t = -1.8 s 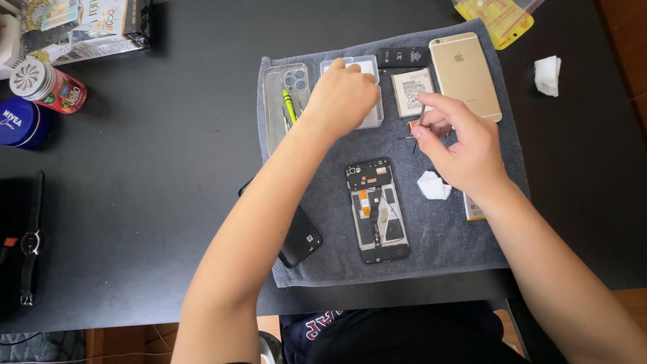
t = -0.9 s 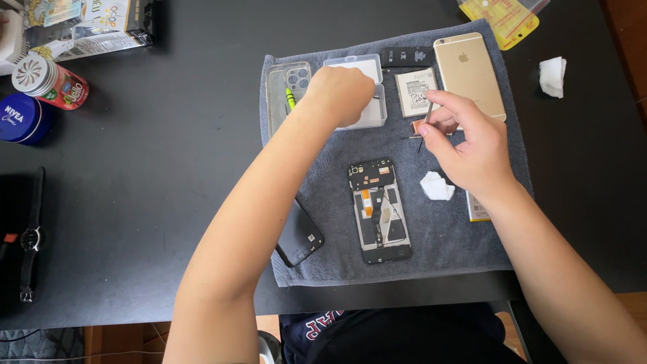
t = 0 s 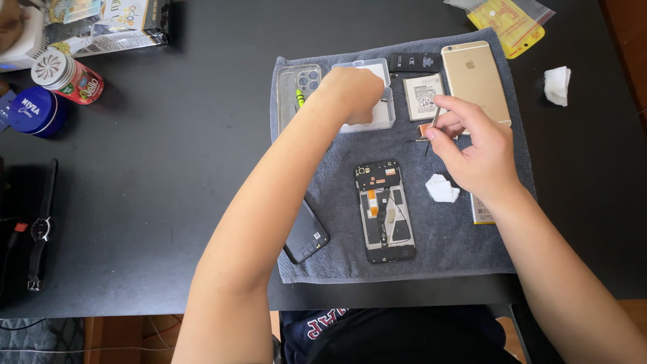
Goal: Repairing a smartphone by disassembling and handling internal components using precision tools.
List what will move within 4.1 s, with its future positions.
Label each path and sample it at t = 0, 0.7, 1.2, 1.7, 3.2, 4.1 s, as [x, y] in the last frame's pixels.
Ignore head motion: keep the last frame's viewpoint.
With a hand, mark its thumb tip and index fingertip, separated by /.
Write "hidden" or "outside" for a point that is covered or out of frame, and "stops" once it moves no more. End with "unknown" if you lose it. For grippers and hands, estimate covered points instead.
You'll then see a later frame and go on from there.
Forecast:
left hand: [358, 109]/[359, 106] [359, 111]/[365, 112] [362, 102]/[366, 108] [351, 100]/[359, 106] [358, 104]/[368, 101] [351, 118]/[348, 118]

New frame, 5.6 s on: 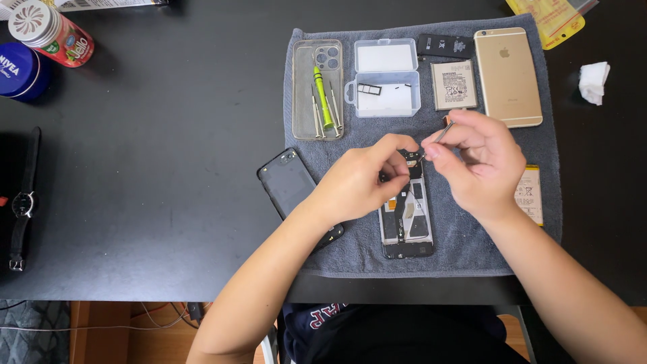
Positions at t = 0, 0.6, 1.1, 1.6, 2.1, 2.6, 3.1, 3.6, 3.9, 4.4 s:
thin silver precision screwdriver: [438, 140] [433, 143] [434, 142] [423, 141] [404, 131] [401, 134] stops
left hand: [400, 181]/[415, 148] [400, 180]/[411, 129] [399, 181]/[411, 129] [393, 174]/[403, 123] [389, 157]/[396, 114] [388, 157]/[396, 117] [350, 146]/[359, 135] [351, 155]/[360, 153] stops
right hand: [433, 147]/[454, 111] [428, 151]/[449, 117] [427, 150]/[447, 118] [422, 148]/[434, 117] [410, 126]/[409, 109] [407, 129]/[405, 117] [403, 131]/[401, 117] stops

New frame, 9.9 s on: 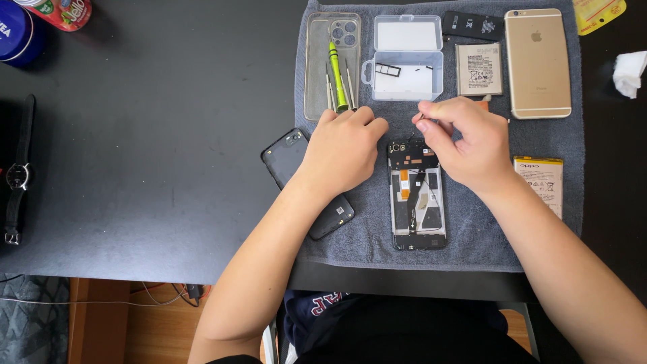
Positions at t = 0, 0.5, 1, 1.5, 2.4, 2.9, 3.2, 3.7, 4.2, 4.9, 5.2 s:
thin silver precision screwdriver: [419, 121] [431, 118] [479, 109] [485, 110] [485, 110] [484, 111] [483, 111] [484, 111] [482, 111] [488, 109] [489, 109]
left hand: [368, 141]/[374, 140] [368, 141]/[374, 140] [371, 116]/[377, 109] [405, 64]/[405, 70] [420, 96]/[406, 80] [415, 91]/[410, 83] [404, 70]/[417, 81] [421, 74]/[421, 76] [427, 77]/[424, 74] [403, 71]/[413, 74] [407, 80]/[413, 73]
right hand: [421, 117]/[419, 110] [430, 115]/[433, 100] [490, 86]/[504, 71] [494, 93]/[503, 77] [497, 91]/[505, 76] [494, 92]/[504, 76] [494, 91]/[502, 76] [494, 92]/[502, 77] [492, 93]/[501, 77] [498, 91]/[507, 76] [497, 90]/[508, 76]

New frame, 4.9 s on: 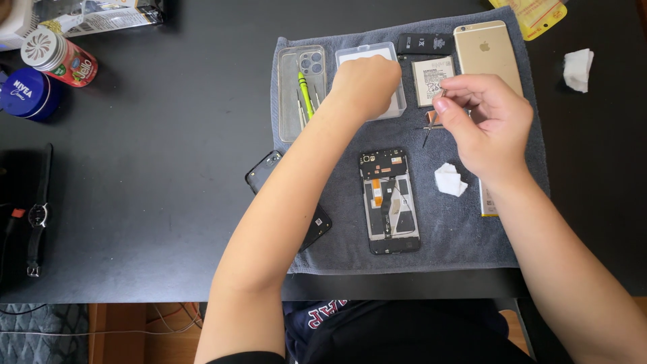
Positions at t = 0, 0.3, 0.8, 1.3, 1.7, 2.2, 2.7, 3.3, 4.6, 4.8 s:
thin silver precision screwdriver: [434, 116] [435, 116] [434, 115] [425, 122] [418, 129] [413, 133] [413, 134] [425, 130] [424, 132] [418, 138]
left hand: [369, 89]/[379, 90] [374, 96]/[379, 89] [367, 91]/[367, 86] [381, 149]/[377, 150] [389, 157]/[397, 140] [393, 161]/[408, 127] [391, 160]/[405, 122] [398, 158]/[403, 118] [400, 156]/[403, 120] [399, 163]/[407, 125]
right hand: [439, 100]/[444, 86] [439, 99]/[445, 86] [439, 99]/[445, 85] [431, 104]/[436, 92] [431, 112]/[438, 99] [425, 116]/[431, 107] [424, 117]/[431, 110] [441, 109]/[450, 102] [440, 115]/[451, 104] [424, 124]/[435, 117]

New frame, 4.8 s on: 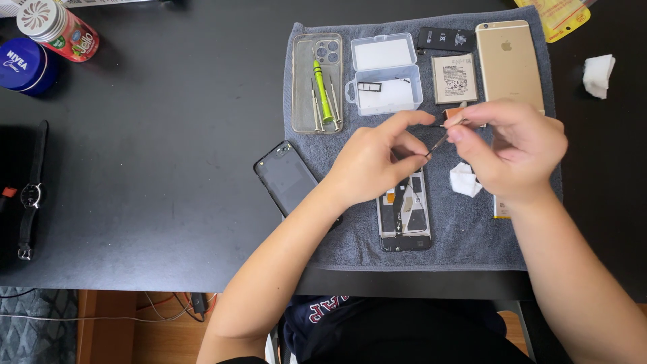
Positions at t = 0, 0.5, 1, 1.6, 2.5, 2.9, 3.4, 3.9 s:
thin silver precision screwdriver: [444, 138] [429, 152] [428, 154] [427, 155] [432, 151] [438, 150] [448, 142] [453, 136]
left hand: [420, 162]/[432, 124] [414, 166]/[426, 148] [414, 166]/[423, 152] [382, 145]/[402, 127] [415, 170]/[415, 164] [416, 169]/[408, 172] [418, 166]/[411, 168] [406, 154]/[408, 156]
right hand: [451, 124]/[464, 117] [433, 146]/[436, 144] [433, 149]/[433, 148] [434, 151]/[434, 148] [441, 141]/[442, 140] [446, 135]/[452, 133] [455, 131]/[463, 127] [467, 121]/[481, 115]

